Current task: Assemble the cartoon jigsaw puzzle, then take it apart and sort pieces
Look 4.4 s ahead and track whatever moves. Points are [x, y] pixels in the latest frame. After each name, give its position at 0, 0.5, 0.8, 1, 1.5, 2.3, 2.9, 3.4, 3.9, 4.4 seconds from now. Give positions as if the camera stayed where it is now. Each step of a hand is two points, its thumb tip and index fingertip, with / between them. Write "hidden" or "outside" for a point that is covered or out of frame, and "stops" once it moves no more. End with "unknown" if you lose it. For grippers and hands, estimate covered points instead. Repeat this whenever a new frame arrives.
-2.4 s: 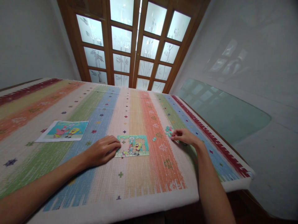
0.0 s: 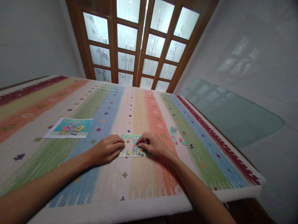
right hand: [139, 146]/[137, 146] [138, 148]/[135, 149] [138, 149]/[135, 151] [139, 148]/[138, 149] [139, 149]/[139, 151] [139, 149]/[139, 150] [140, 149]/[139, 151] [166, 130]/[163, 130] [173, 132]/[171, 129] [176, 132]/[172, 131]

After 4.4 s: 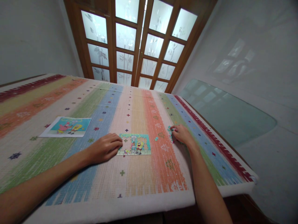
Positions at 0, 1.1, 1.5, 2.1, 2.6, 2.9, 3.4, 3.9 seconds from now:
small turquoise and yellow puzzle piece: [171, 128] [163, 130] [147, 146] [143, 145] stops
right hand: [174, 131]/[170, 130] [164, 131]/[164, 131] [148, 150]/[147, 148] [147, 147]/[143, 148] [147, 147]/[146, 148] [151, 139]/[149, 140] [180, 137]/[182, 138] [182, 142]/[185, 141]

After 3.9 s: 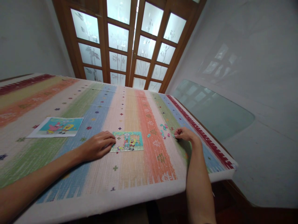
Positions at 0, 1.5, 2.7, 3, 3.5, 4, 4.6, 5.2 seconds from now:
small turquoise puzzle piece: hidden [170, 127] [149, 129] [137, 136] [137, 138] stops
right hand: [173, 138]/[176, 137] [171, 128]/[170, 128] [151, 130]/[149, 128] [137, 138]/[137, 137] [138, 140]/[136, 141] [138, 140]/[137, 141] [165, 125]/[162, 124] [158, 135]/[156, 134]

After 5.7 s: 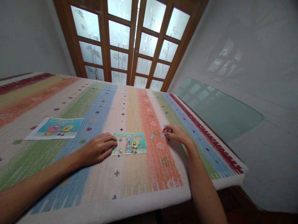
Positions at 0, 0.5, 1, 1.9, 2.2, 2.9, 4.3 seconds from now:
small teal patterned puzzle piece: [164, 131] [159, 135] [132, 134] [122, 134] [121, 138] [121, 139] [124, 139]
right hand: [166, 134]/[162, 134] [159, 137]/[158, 135] [132, 136]/[132, 134] [126, 134]/[121, 135] [123, 139]/[123, 139] [122, 141]/[122, 142] [173, 136]/[174, 135]

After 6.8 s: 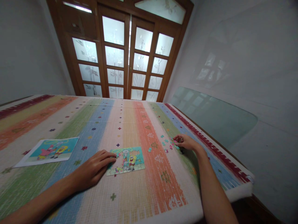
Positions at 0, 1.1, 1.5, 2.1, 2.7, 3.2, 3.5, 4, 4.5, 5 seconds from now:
right hand: [175, 144]/[173, 142] [173, 144]/[174, 143] [167, 153]/[167, 150] [166, 154]/[167, 151] [165, 154]/[165, 151] [172, 139]/[171, 141] [180, 143]/[179, 143] [180, 149]/[177, 148] [178, 149]/[178, 147] [177, 149]/[178, 148]

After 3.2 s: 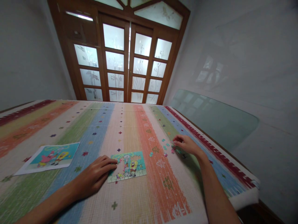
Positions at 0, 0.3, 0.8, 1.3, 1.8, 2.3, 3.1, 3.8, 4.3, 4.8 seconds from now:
small pink and teal puzzle piece: hidden [179, 151] [179, 151] [179, 151] [178, 151] [175, 149] [123, 160] [121, 161] stops
right hand: [173, 143]/[173, 144] [181, 147]/[180, 146] [182, 153]/[179, 151] [180, 153]/[180, 151] [179, 153]/[180, 152] [177, 151]/[175, 149] [125, 159]/[122, 161] [123, 162]/[123, 162] [122, 163]/[122, 162] [145, 154]/[144, 154]

